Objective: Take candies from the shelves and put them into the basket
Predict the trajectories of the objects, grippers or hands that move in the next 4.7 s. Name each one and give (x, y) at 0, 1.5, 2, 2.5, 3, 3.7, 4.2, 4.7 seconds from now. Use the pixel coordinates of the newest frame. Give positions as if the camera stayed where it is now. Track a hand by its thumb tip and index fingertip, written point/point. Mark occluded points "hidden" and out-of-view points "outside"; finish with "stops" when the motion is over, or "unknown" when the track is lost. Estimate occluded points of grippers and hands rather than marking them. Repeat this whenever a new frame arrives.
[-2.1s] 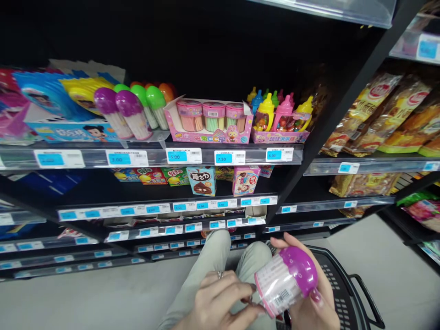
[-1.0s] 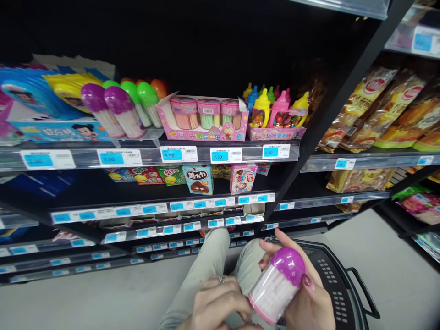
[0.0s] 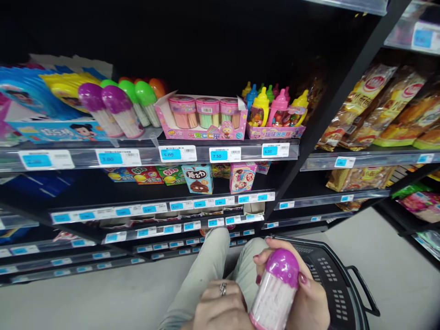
purple-capped candy jar: (120, 112) (120, 112) (120, 112) (115, 104) (77, 63) (194, 242) (246, 271) (248, 274)
left hand: outside (218, 241)/(222, 243) (112, 101)/(76, 72) (127, 117)/(119, 84) (86, 70)/(63, 24) (178, 211)/(220, 246) (250, 320)/(252, 249) (247, 325)/(249, 255)

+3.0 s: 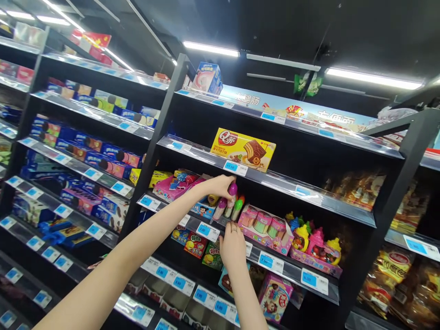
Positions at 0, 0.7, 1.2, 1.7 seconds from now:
purple-capped candy jar: (231, 197) outside outside outside
left hand: (232, 200)/(234, 186) (242, 300)/outside outside outside
right hand: (223, 237)/(228, 223) outside outside outside

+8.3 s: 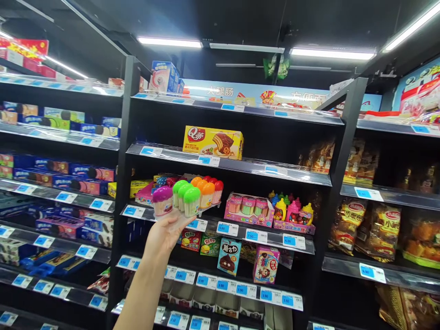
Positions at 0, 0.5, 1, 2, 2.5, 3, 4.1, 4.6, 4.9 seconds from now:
plastic tray of colorful candy jars: (188, 199) (210, 279) outside outside outside outside outside outside outside
red-capped candy jar: hidden (249, 249) outside outside outside outside outside outside hidden
red-capped candy jar: hidden (254, 262) outside outside outside outside outside outside outside
red-capped candy jar: (217, 191) (258, 283) outside outside outside outside outside outside outside
orange-capped candy jar: (197, 182) (228, 248) outside outside outside outside outside stops
left hand: (179, 219)/(176, 200) (177, 306)/(188, 273) outside outside outside outside outside outside outside

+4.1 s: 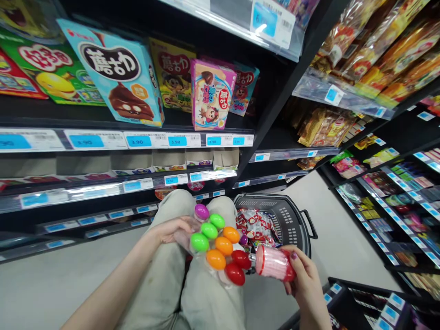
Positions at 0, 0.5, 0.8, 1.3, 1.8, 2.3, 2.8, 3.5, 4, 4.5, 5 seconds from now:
red-capped candy jar: (275, 264) (258, 245) hidden hidden hidden hidden hidden hidden hidden hidden hidden
red-capped candy jar: (240, 260) (240, 261) (239, 260) (240, 261) (239, 260) (238, 266) (240, 259) (240, 256) (247, 253) (277, 252) (271, 254)
red-capped candy jar: (234, 275) (233, 275) (232, 275) (232, 275) (231, 276) (226, 287) (230, 279) (233, 274) stops
right hand: (288, 252)/(279, 252) (260, 239)/(260, 243) (241, 241)/(243, 242) (251, 239)/(247, 233) (249, 270)/(231, 250) (241, 274)/(229, 262) (244, 266)/(242, 249) (244, 263)/(242, 247) (255, 258)/(249, 246) (287, 252)/(285, 247) (280, 255)/(281, 248)

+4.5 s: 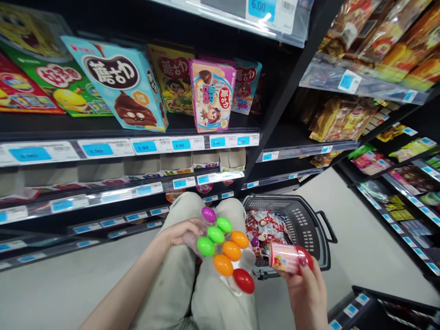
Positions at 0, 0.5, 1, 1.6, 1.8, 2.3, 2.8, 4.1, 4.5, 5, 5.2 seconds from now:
red-capped candy jar: (290, 259) (283, 262) (280, 265) (261, 248) hidden hidden hidden hidden hidden hidden hidden
red-capped candy jar: (242, 280) (242, 281) (243, 281) (241, 280) (240, 280) (241, 281) (241, 284) (272, 273) (267, 289) (265, 275) (272, 272)
right hand: (302, 260)/(299, 255) (293, 264)/(294, 256) (285, 276)/(279, 281) (264, 244)/(265, 246) (253, 246)/(255, 247) (262, 240)/(260, 238) (237, 292)/(235, 273) (272, 275)/(270, 261) (264, 290)/(265, 295) (271, 284)/(273, 266) (270, 284)/(279, 258)

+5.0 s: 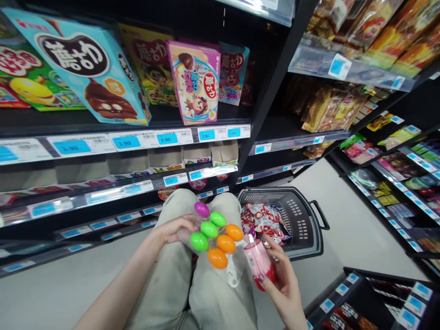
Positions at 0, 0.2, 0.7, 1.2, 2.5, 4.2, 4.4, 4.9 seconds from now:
red-capped candy jar: (259, 264) (266, 261) (276, 247) hidden hidden hidden hidden hidden
orange-capped candy jar: (234, 233) (233, 232) (233, 233) (232, 232) (237, 230) hidden hidden (261, 235)
right hand: (265, 273)/(267, 255) (265, 273)/(273, 248) (275, 252)/(279, 239) unknown

